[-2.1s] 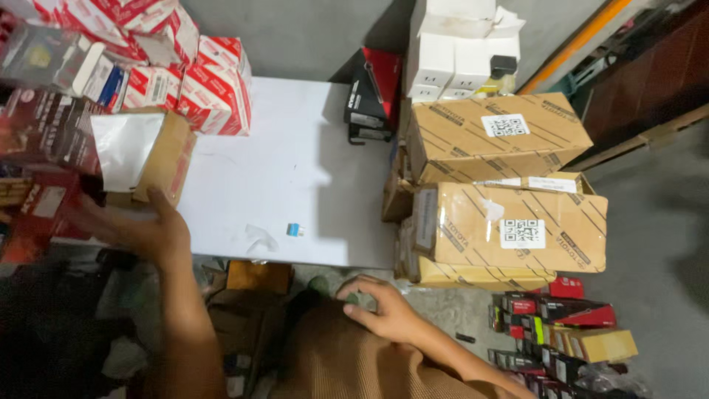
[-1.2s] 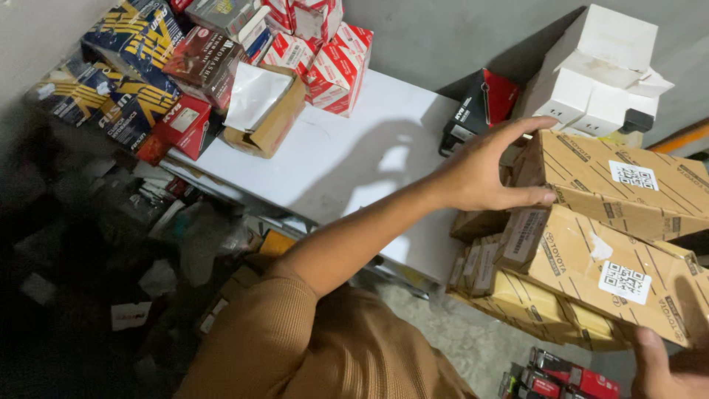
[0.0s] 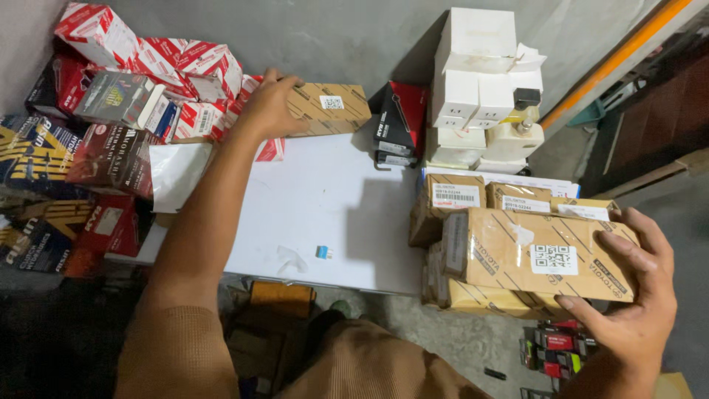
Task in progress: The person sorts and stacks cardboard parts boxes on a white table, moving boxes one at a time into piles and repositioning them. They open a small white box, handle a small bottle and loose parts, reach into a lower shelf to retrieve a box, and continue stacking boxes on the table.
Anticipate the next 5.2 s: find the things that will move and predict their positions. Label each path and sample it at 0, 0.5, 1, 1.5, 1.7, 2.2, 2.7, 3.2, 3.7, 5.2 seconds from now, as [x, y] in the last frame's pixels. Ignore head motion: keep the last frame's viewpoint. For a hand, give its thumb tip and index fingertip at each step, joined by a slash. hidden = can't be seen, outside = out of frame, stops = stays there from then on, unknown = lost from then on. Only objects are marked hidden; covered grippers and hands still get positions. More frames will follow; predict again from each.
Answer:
brown Toyota box with QR sticker: [323, 109] [338, 103] [334, 99] [331, 113] stops
brown Toyota box with QR sticker and torn patch: [543, 255] [534, 248] [537, 247] [551, 231] [495, 149] [326, 75] [344, 81] [332, 84] stops
brown Toyota box with barcode label: [448, 206] [448, 206] [448, 206] [448, 206] [448, 206] [448, 206] [448, 206] [451, 201] [341, 155] [324, 47]
left hand: [304, 127]/[301, 84] [314, 118]/[316, 82] [307, 102]/[314, 82] [365, 135]/[352, 92] [436, 248]/[443, 140] [319, 104]/[336, 45] [326, 100]/[337, 62] [440, 227]/[448, 164] [342, 172]/[317, 121] [322, 75]/[332, 38]
right hand: [559, 292]/[606, 238] [546, 287]/[602, 234] [550, 285]/[603, 224] [574, 277]/[622, 205] [540, 213]/[584, 135] [566, 216]/[589, 150] [606, 266]/[627, 220] [581, 240]/[589, 186] [576, 237]/[591, 194] [574, 233]/[586, 189]

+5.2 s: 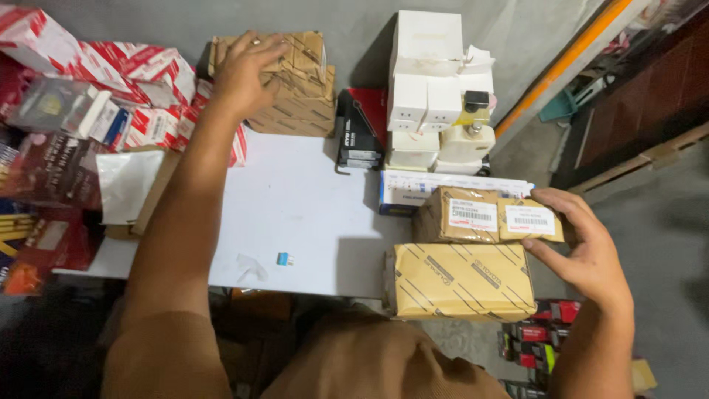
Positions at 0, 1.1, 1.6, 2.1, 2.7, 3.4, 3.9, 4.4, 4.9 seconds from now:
brown Toyota box with barcode label: [277, 58] [236, 42] stops
taped brown Toyota box with barcode label: [459, 216] [401, 187] [307, 176] [289, 155] [299, 153] [237, 13] [248, 3] stops
yellow Lexus box with barcode label: [530, 221] [513, 215] [501, 216] [491, 214] [508, 214] [497, 218] stops
left hand: [278, 86]/[285, 48] [397, 196]/[390, 145] [317, 198]/[292, 165] [343, 174]/[330, 149] [325, 172]/[301, 139] [336, 25]/[318, 8] [231, 52]/[183, 63] [329, 75]/[227, 67] [325, 78]/[231, 70]
right hand: [525, 241]/[534, 197] [525, 225]/[537, 188] [515, 226]/[524, 191] [512, 222]/[520, 189] [526, 223]/[540, 191] [516, 225]/[529, 193] [513, 220]/[524, 188] [515, 219]/[527, 186] [520, 222]/[534, 191]

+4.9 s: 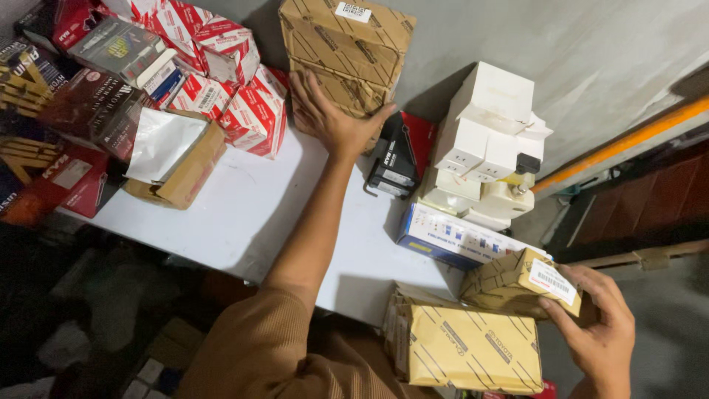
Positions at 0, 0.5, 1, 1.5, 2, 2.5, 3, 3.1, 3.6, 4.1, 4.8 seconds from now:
yellow Lexus box with barcode label: [523, 286] [515, 281] [512, 279] [514, 278] [514, 280] [512, 279] [513, 281] [511, 281] [506, 278] stops
red and white Toyota parts box: [254, 120] [254, 114] [244, 106] outside outside stops
red and white Toyota parts box: [269, 83] [269, 83] [269, 83] [269, 83] [269, 83] [267, 88] [269, 100] [265, 105] [204, 13] [209, 3] [200, 5]
left hand: [391, 105]/[308, 71] [282, 138]/[222, 113] [264, 128]/[209, 96] outside [272, 99]/[242, 71] [284, 116]/[259, 93] [288, 118]/[262, 101] [279, 128]/[251, 107] [217, 47]/[183, 13] [244, 61]/[202, 48] [235, 46]/[166, 15]
right hand: [545, 299]/[566, 273] [539, 291]/[553, 265] [533, 293]/[547, 267] [534, 293]/[551, 266] [529, 292]/[550, 270] [530, 292]/[552, 270] [536, 295]/[553, 271] [535, 291]/[551, 267] [524, 290]/[543, 267] stops

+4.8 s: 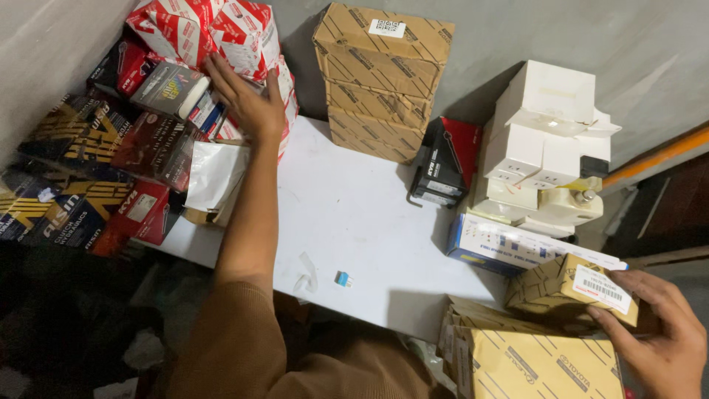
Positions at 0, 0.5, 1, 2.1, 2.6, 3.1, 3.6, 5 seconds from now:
brown Toyota box with QR sticker: [374, 140] [374, 140] [374, 138] [329, 128] [323, 140] [323, 140] [323, 140] hidden
brown Toyota box with QR sticker and torn patch: [378, 106] [378, 106] [377, 107] [325, 95] [312, 127] stops
brown Toyota box with barcode label: [380, 71] [380, 71] [378, 75] [320, 59] [327, 97] stops
taped brown Toyota box with barcode label: [384, 33] [384, 33] [382, 37] [318, 26] [328, 66] stops
yellow Lexus box with barcode label: [574, 293] [574, 294] [579, 293] [599, 301] [557, 264] [361, 219] [323, 169] [318, 179]
yellow Lexus parts box: [545, 366] [545, 366] [545, 366] [545, 366] [545, 366] [545, 366] [545, 366] [294, 146]
left hand: [273, 74]/[211, 56] [289, 89]/[216, 60] [417, 161]/[428, 156] [368, 133]/[369, 124] [379, 232]/[403, 185] [329, 236]/[327, 174] [303, 188]/[293, 151] [324, 188]/[259, 153]
right hand: [598, 308]/[619, 283] [595, 309]/[619, 283] [596, 309]/[621, 280] [620, 322]/[649, 293] [621, 304]/[651, 231] [426, 249]/[409, 216] [505, 315]/[504, 268] [287, 163]/[292, 102]

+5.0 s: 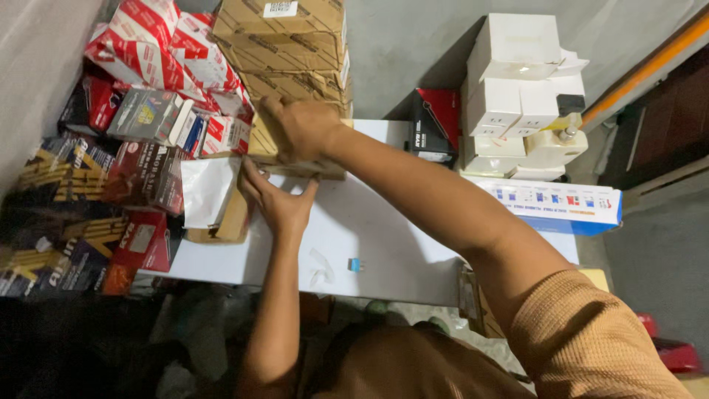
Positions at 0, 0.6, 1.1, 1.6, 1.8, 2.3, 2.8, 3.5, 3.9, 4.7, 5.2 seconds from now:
yellow Lexus parts box: [277, 142] [297, 139] [301, 152] stops
yellow Lexus parts box: [487, 305] [487, 305] [487, 305] [530, 304] [523, 294] [439, 227] [292, 118] [296, 120] [295, 150] stops
yellow Lexus parts box: hidden hidden hidden hidden hidden [510, 299] [510, 299] [510, 299] [498, 295] [275, 109] hidden
left hand: [315, 179]/[244, 158] [325, 169]/[248, 148] [320, 175]/[251, 153] [463, 324]/[447, 245] [500, 330]/[470, 250] [407, 268]/[372, 209] [269, 153]/[245, 116] [319, 160]/[237, 136] [301, 221]/[269, 205] [320, 287]/[300, 272] [333, 290]/[322, 270]
right hand: [274, 161]/[266, 100] [334, 155]/[347, 144] [382, 188]/[382, 179] [584, 354]/[537, 254] [569, 332]/[531, 249] [493, 260]/[474, 185] [349, 154]/[355, 84] [396, 216]/[386, 163] [532, 326]/[499, 253] [290, 128]/[289, 95] [349, 183]/[348, 160]

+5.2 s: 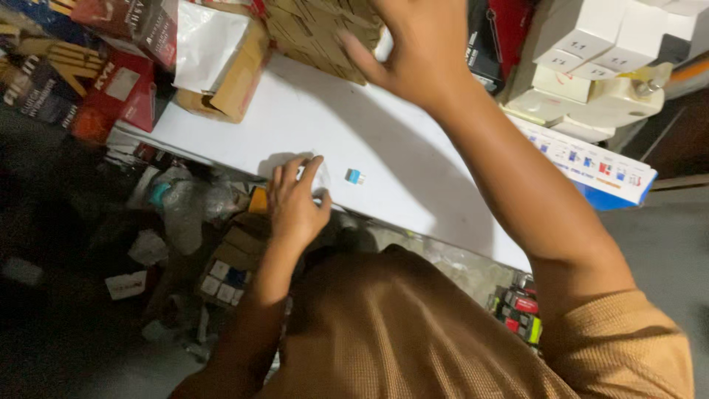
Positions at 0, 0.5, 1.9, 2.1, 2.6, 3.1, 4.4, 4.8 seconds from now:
clear plastic scrap: [319, 177] [433, 258] hidden hidden hidden hidden hidden hidden
long blue and white tube bender box: [582, 164] [582, 164] [582, 164] [582, 164] [582, 164] [582, 164] [234, 140] [201, 131]
left hand: [325, 192]/[318, 168] [432, 270]/[432, 262] [413, 262]/[408, 256] [428, 241]/[422, 236] [453, 232]/[446, 221] [466, 268]/[457, 260] [282, 180]/[191, 141] [252, 177]/[166, 131]
right hand: [380, 64]/[389, 27] [454, 281]/[460, 256] [544, 299]/[543, 292] [546, 313]/[546, 313] [550, 316]/[553, 314] [599, 270]/[647, 252] [293, 184]/[285, 136] [261, 177]/[250, 128]

